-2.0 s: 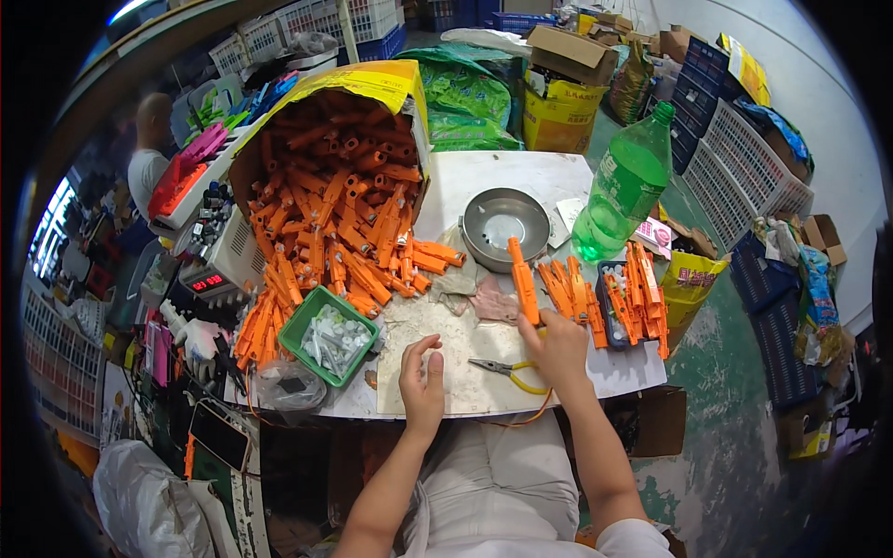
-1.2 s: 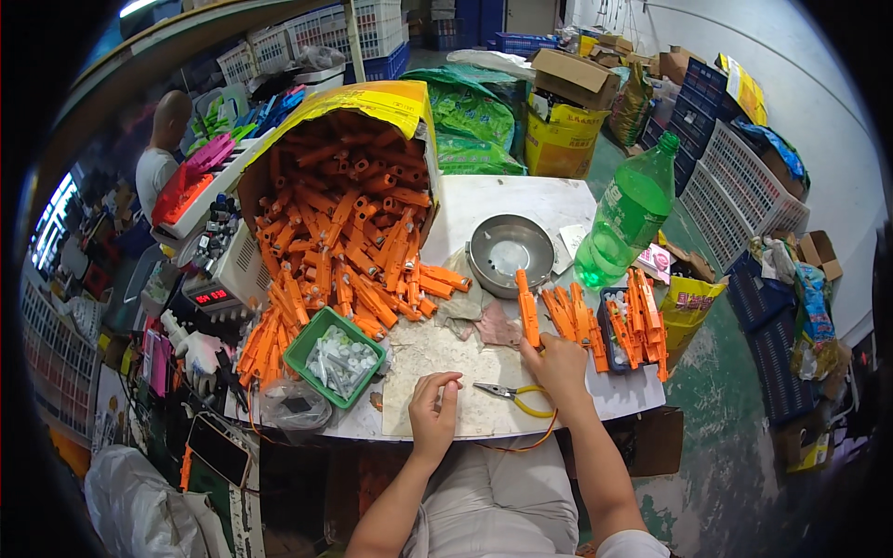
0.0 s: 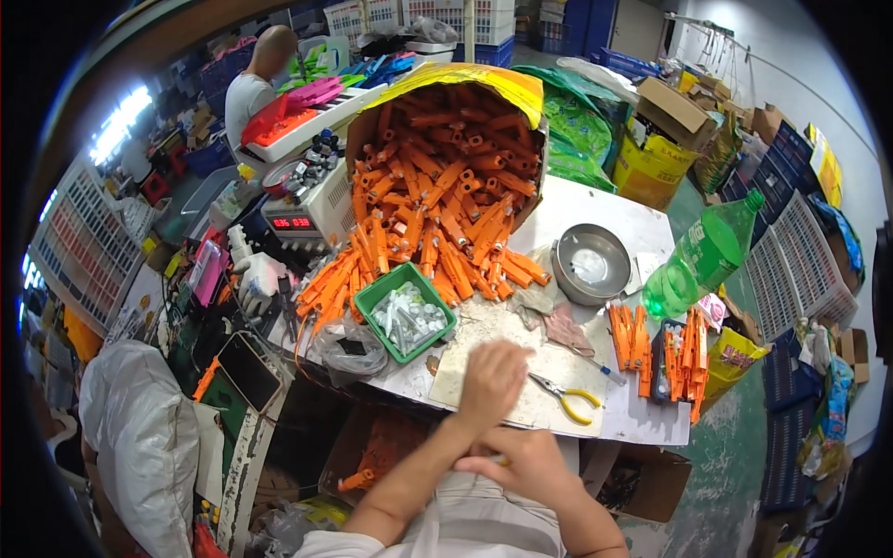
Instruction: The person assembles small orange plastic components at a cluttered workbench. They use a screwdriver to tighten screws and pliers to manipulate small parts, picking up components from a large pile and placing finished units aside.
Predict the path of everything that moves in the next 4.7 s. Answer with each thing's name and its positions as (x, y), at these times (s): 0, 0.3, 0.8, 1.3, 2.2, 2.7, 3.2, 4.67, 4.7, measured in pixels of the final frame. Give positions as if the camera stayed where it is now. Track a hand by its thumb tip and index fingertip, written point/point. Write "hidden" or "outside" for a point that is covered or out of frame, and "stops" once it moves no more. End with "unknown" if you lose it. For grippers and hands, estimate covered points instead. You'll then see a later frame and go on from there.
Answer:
orange plastic toy mechanism: hidden hidden (529, 282) (540, 351) (573, 333) (501, 379) (511, 416) (507, 430) (507, 430)
blue-handled screwdriver: (601, 368) (601, 368) (601, 368) (601, 368) (601, 368) (601, 368) hidden (550, 442) (550, 443)
yellow test connector with wire: hidden (549, 459) (565, 410) (553, 402) (579, 386) (616, 478) hidden hidden hidden
left hand: (519, 363)/(525, 348) (477, 261)/(469, 250) (530, 295)/(531, 283) (556, 376)/(555, 343) (528, 362)/(511, 325) (508, 384)/(510, 362) (515, 426)/(521, 399) (507, 443)/(517, 409) (507, 444)/(518, 409)
right hand: (459, 469)/(478, 455) (509, 450)/(520, 449) (537, 406)/(555, 403) (528, 397)/(551, 395) (558, 372)/(574, 375) (616, 444)/(624, 439) (588, 395)/(589, 389) (560, 454)/(552, 445) (560, 455)/(553, 445)

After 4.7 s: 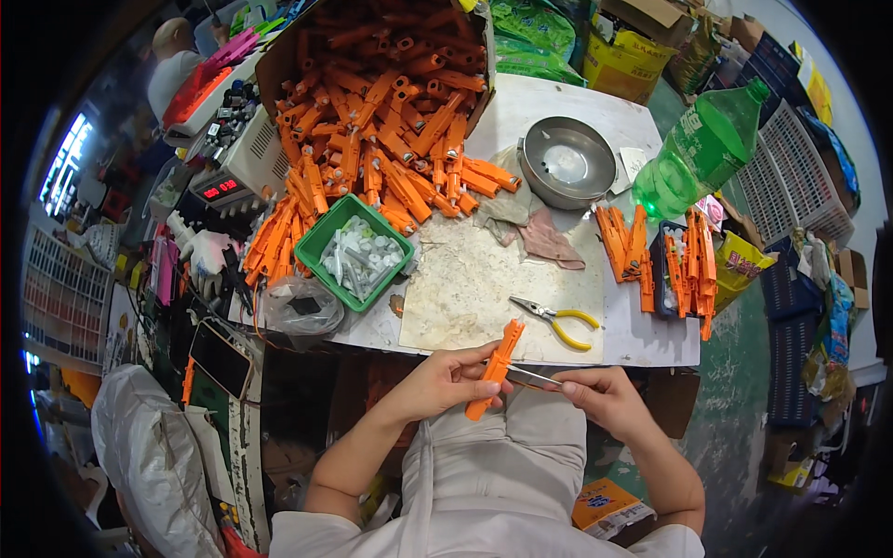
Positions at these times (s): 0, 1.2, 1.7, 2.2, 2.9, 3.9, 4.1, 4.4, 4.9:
orange plastic toy mechanism: (495, 370) (505, 364) (519, 364) (461, 317) (476, 326) (485, 326) (485, 328) stops
blue-handled screwdriver: (547, 379) (543, 406) (590, 327) (537, 332) (543, 346) (544, 355) stops
left hand: (497, 387)/(505, 342) (507, 376)/(512, 340) (505, 365)/(527, 338) (469, 347)/(469, 302) (469, 346)/(479, 309) (476, 341)/(486, 311) (474, 344)/(486, 314) (476, 348)/(487, 322) (479, 347)/(487, 323)
right hand: (560, 392)/(551, 380) (572, 423)/(555, 403) (563, 322)/(558, 314) (546, 355)/(547, 329) (561, 369)/(558, 346) (556, 375)/(556, 356) stops

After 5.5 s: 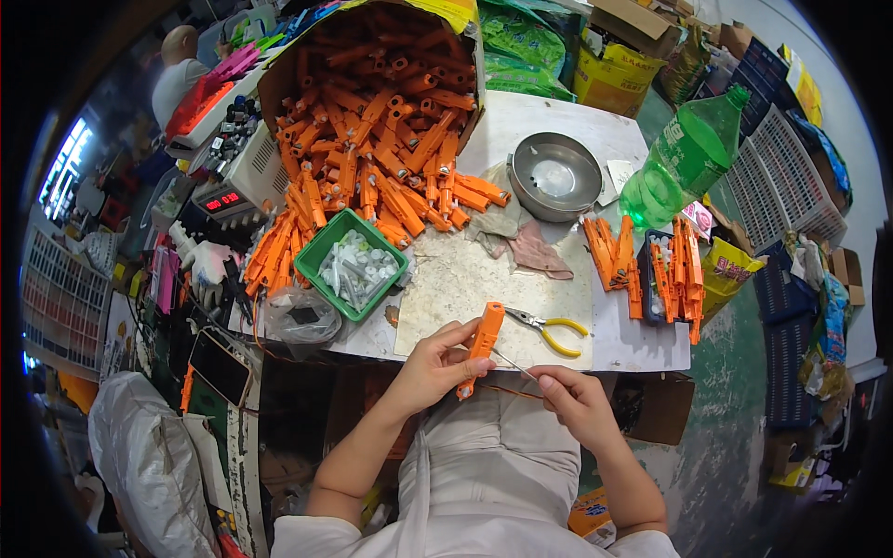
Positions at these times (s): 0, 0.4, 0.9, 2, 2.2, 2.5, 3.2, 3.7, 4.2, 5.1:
orange plastic toy mechanism: (481, 347) (484, 355) (482, 343) (486, 337) (486, 332) (477, 316) (468, 334) (474, 330) (469, 325) (456, 317)
orange plastic cover half: hidden hidden hidden hidden hidden hidden (487, 296) (507, 279) stops
blue-handled screwdriver: (527, 374) (524, 374) (524, 380) (529, 377) (531, 379) (564, 296) (577, 296) stops
left hand: (489, 363)/(486, 321) (490, 369)/(488, 331) (488, 349)/(489, 326) (494, 344)/(495, 321) (490, 336)/(491, 314) (480, 321)/(479, 294) (423, 341)/(416, 310) (437, 345)/(440, 318) (437, 345)/(441, 321) (444, 354)/(442, 329)
right hand: (542, 381)/(529, 374) (539, 393)/(535, 372) (538, 393)/(530, 378) (543, 390)/(534, 379) (556, 394)/(544, 373) (565, 315)/(569, 292) (500, 322)/(504, 294) (391, 435)/(374, 432) (521, 399)/(522, 403) (469, 361)/(480, 329)

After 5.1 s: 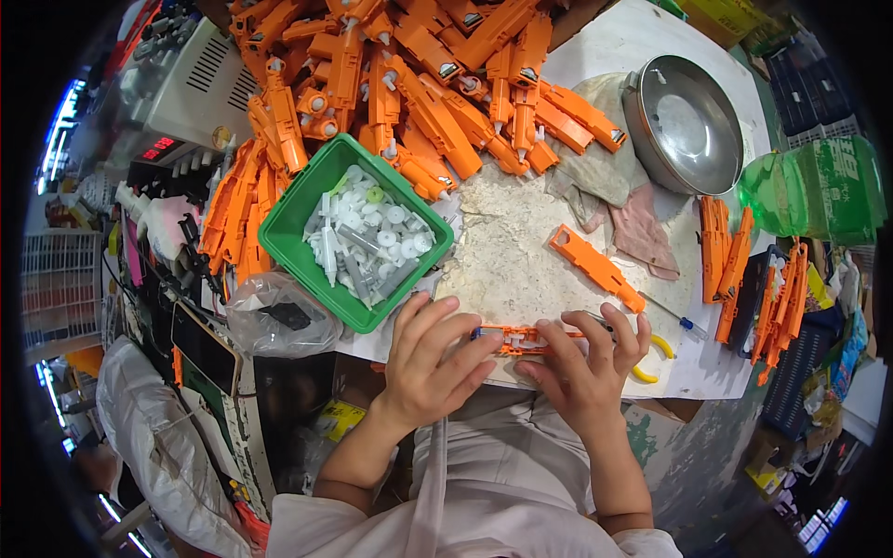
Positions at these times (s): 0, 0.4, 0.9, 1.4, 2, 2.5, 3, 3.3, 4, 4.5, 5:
orange plastic toy mechanism: (523, 340) (535, 342) (529, 340) (566, 350) (540, 348) stops
small white plastic gear: hidden hidden hidden hidden (714, 417) (731, 399) hidden hidden hidden hidden hidden
left hand: (492, 362)/(494, 334) (499, 357)/(506, 334) (507, 344)/(509, 325) (535, 383)/(543, 374) (709, 422)/(706, 409) (729, 400)/(718, 395) (767, 296)/(762, 284) (721, 339)/(733, 320) (671, 389)/(687, 378) (686, 381)/(695, 376) (681, 383)/(687, 376)
right hand: (522, 367)/(545, 330) (514, 354)/(531, 325) (516, 348)/(532, 323) (542, 393)/(560, 372) (733, 426)/(724, 424) (721, 428)/(712, 424) (718, 422)/(709, 418) (711, 397)/(701, 396) (727, 388)/(723, 382) stops

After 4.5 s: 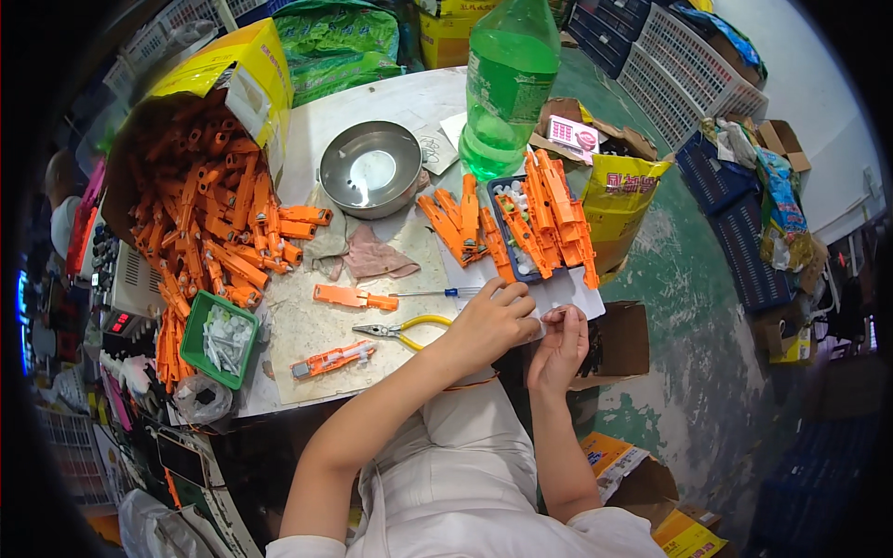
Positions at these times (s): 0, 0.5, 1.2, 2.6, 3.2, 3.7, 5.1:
small white plastic gear: hidden hidden hidden (283, 380) (349, 411) (356, 411) hidden
left hand: (522, 336)/(527, 326) (517, 340)/(518, 331) (517, 249)/(509, 217) (275, 387)/(291, 377) (337, 412)/(370, 408) (341, 408)/(375, 407) (347, 396)/(329, 372)
right hand: (575, 311)/(565, 309) (570, 309)/(560, 308) (593, 329)/(582, 333) (382, 371)/(384, 369) (355, 411)/(363, 403) (355, 419)/(355, 414) (336, 358)/(334, 351)

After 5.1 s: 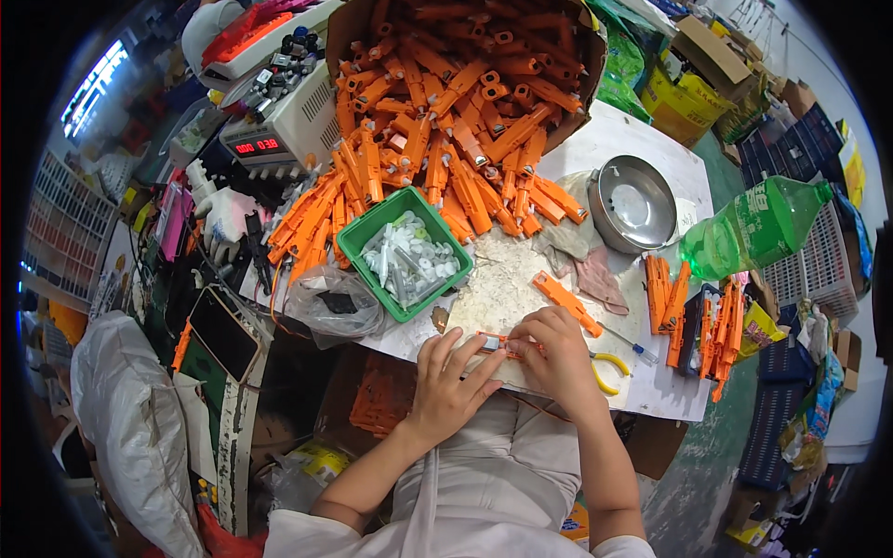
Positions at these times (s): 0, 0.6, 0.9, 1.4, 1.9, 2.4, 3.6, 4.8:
orange plastic toy mechanism: (505, 346) (514, 349) (522, 350) (508, 347) (518, 350) (519, 364) (560, 418) (541, 412)
orange plastic cover half: (567, 303) (567, 303) (567, 298) (508, 344) (519, 348) (519, 360) (561, 418) (542, 413)
left hand: (497, 384)/(500, 354) (498, 381)/(504, 352) (494, 384)/(489, 343) (488, 356)/(487, 324) (487, 354)/(490, 334) (489, 367)/(493, 344) (529, 433)/(528, 408) (537, 432)/(560, 402)
right hand: (516, 346)/(518, 338) (539, 323)/(545, 308) (565, 324)/(573, 297) (521, 364)/(523, 336) (550, 368)/(565, 347) (554, 370)/(560, 360) (611, 435)/(593, 410) (615, 417)/(612, 413)

